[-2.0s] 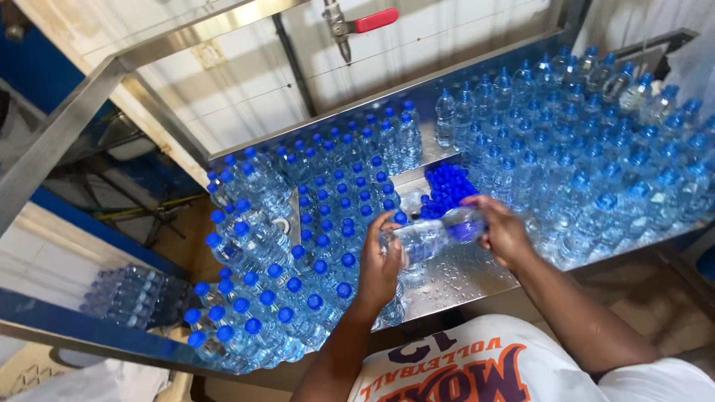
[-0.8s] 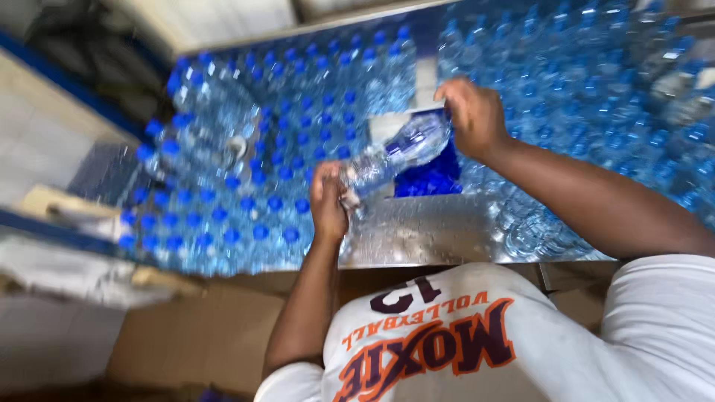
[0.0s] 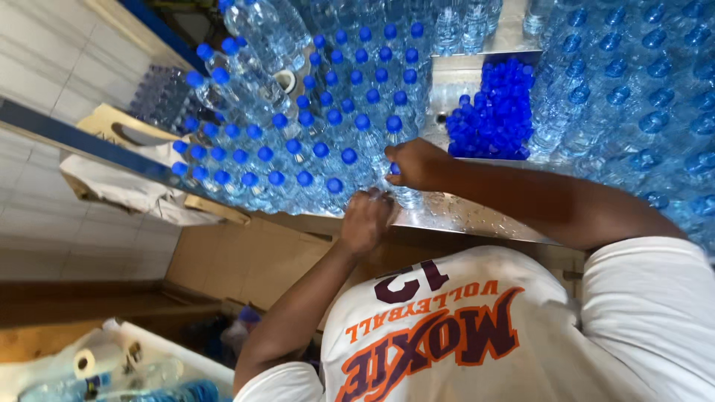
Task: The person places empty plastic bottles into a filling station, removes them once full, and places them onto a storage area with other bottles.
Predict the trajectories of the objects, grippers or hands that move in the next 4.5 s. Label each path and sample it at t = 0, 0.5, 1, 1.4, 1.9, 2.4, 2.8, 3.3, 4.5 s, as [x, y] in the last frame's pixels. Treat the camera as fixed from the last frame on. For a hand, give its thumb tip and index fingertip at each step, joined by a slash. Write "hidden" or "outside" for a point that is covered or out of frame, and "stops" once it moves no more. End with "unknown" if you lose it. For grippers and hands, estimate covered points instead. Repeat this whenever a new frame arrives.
clear water bottle with blue cap: [400, 188] [395, 181] [389, 174] stops
clear water bottle with blue cap: hidden hidden hidden hidden [553, 133] [545, 117] [453, 102] [400, 131] [399, 164]
left hand: [394, 211]/[391, 194] [387, 178]/[383, 148] [398, 142]/[389, 109] [400, 134]/[390, 100] [414, 139]/[409, 103] [388, 100]/[382, 72] [381, 80]/[388, 82] [338, 105]/[345, 114] [343, 179]/[340, 160]
right hand: [388, 178]/[389, 158] [407, 218]/[406, 193] [448, 155]/[448, 148] [475, 129]/[477, 130] [568, 89]/[579, 84] [566, 104]/[578, 101] [535, 66]/[517, 60] [459, 119]/[458, 107] [470, 139]/[462, 131]

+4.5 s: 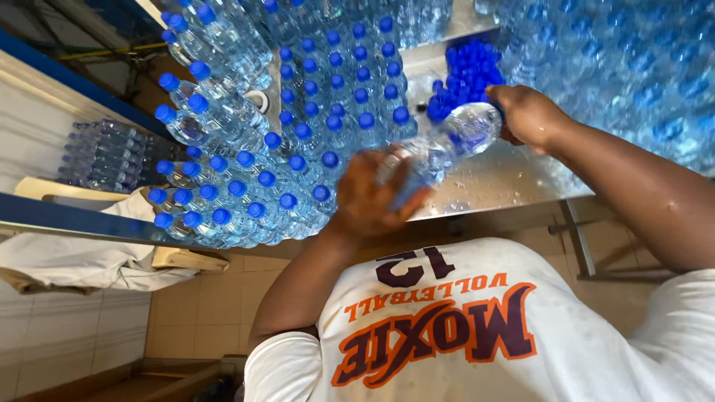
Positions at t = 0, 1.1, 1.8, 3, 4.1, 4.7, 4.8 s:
clear water bottle with blue cap: [438, 151] [391, 204] stops
clear water bottle with blue cap: hidden hidden hidden hidden [520, 73] [487, 29] [447, 51]
left hand: [408, 173]/[397, 155] [409, 226]/[403, 142] [421, 170]/[392, 109] [308, 79]/[321, 81] [266, 91]/[299, 67] [335, 53]/[359, 48] [343, 52]/[373, 48]
right hand: [500, 108]/[486, 104] [425, 207]/[424, 186] [440, 140]/[443, 144] [492, 93]/[495, 88] [525, 47]/[528, 32] outside outside

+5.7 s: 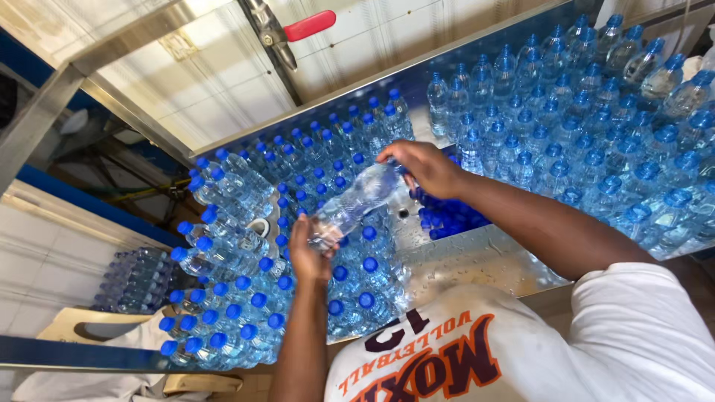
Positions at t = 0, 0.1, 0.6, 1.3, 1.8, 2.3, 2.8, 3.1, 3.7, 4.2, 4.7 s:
clear water bottle with blue cap: [355, 202] [355, 219] [345, 205] [358, 213] [401, 156] [388, 163] stops
clear water bottle with blue cap: hidden hidden hidden hidden hidden hidden hidden hidden [468, 150] [458, 149] [409, 207]
left hand: [306, 217]/[317, 220] [308, 218]/[322, 225] [290, 222]/[306, 222] [326, 234]/[315, 221] [392, 231]/[356, 192] [396, 254]/[380, 220] [398, 258]/[376, 220] [392, 261]/[372, 223] [390, 266]/[369, 225] [350, 207]/[325, 187] [374, 209]/[367, 195]
right hand: [399, 158]/[390, 163] [403, 194]/[396, 184] [394, 168]/[389, 152] [399, 152]/[411, 157] [391, 171]/[406, 154] [387, 182]/[400, 158] [426, 166]/[428, 161] [459, 154]/[461, 155] [466, 135]/[472, 127] [473, 129]/[479, 114] [449, 169]/[442, 175]

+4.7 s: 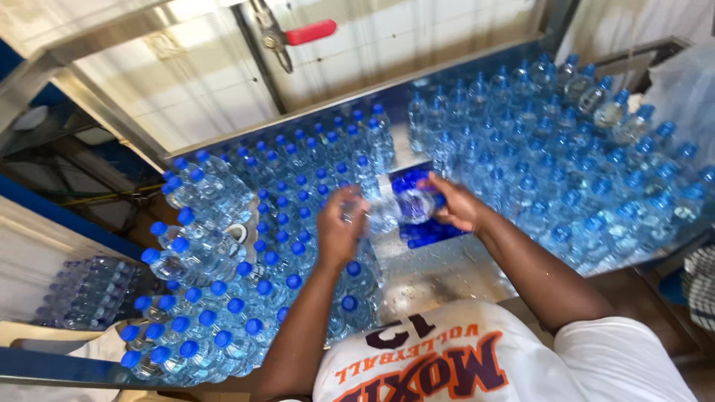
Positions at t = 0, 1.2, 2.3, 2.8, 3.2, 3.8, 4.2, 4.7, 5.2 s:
clear water bottle with blue cap: [393, 210] [387, 176] [366, 197] stops
clear water bottle with blue cap: hidden hidden hidden hidden [443, 166] [354, 186] [362, 228] [359, 229] [354, 226]
left hand: [362, 210]/[356, 196] [379, 218]/[336, 190] [204, 273]/[209, 238] [279, 231]/[293, 224] [300, 235]/[296, 228] [309, 204]/[340, 206] [316, 226]/[324, 233] [315, 234]/[324, 241] [311, 250]/[316, 247]
right hand: [432, 177]/[424, 183] [400, 185]/[386, 178] [410, 224]/[413, 224] [438, 135]/[444, 124] [435, 140]/[439, 132] [357, 133]/[360, 134] [393, 179]/[387, 187] [383, 180]/[389, 192] [374, 171]/[357, 165]

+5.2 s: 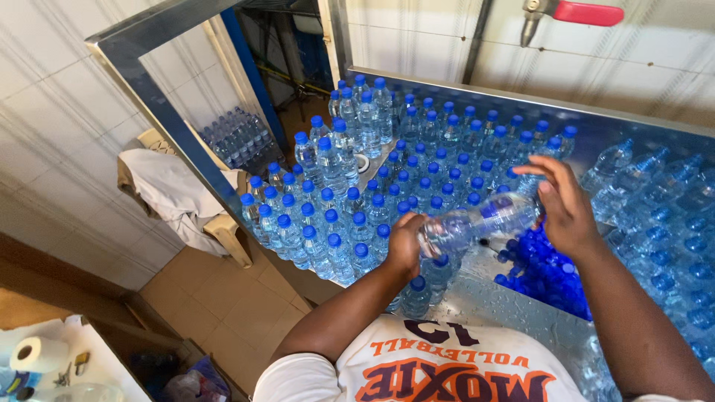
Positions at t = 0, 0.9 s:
clear water bottle with blue cap: [478, 223] [441, 247]
left hand: [423, 217]/[428, 217] [394, 223]/[397, 233]
right hand: [542, 187]/[525, 171] [500, 244]/[495, 236]

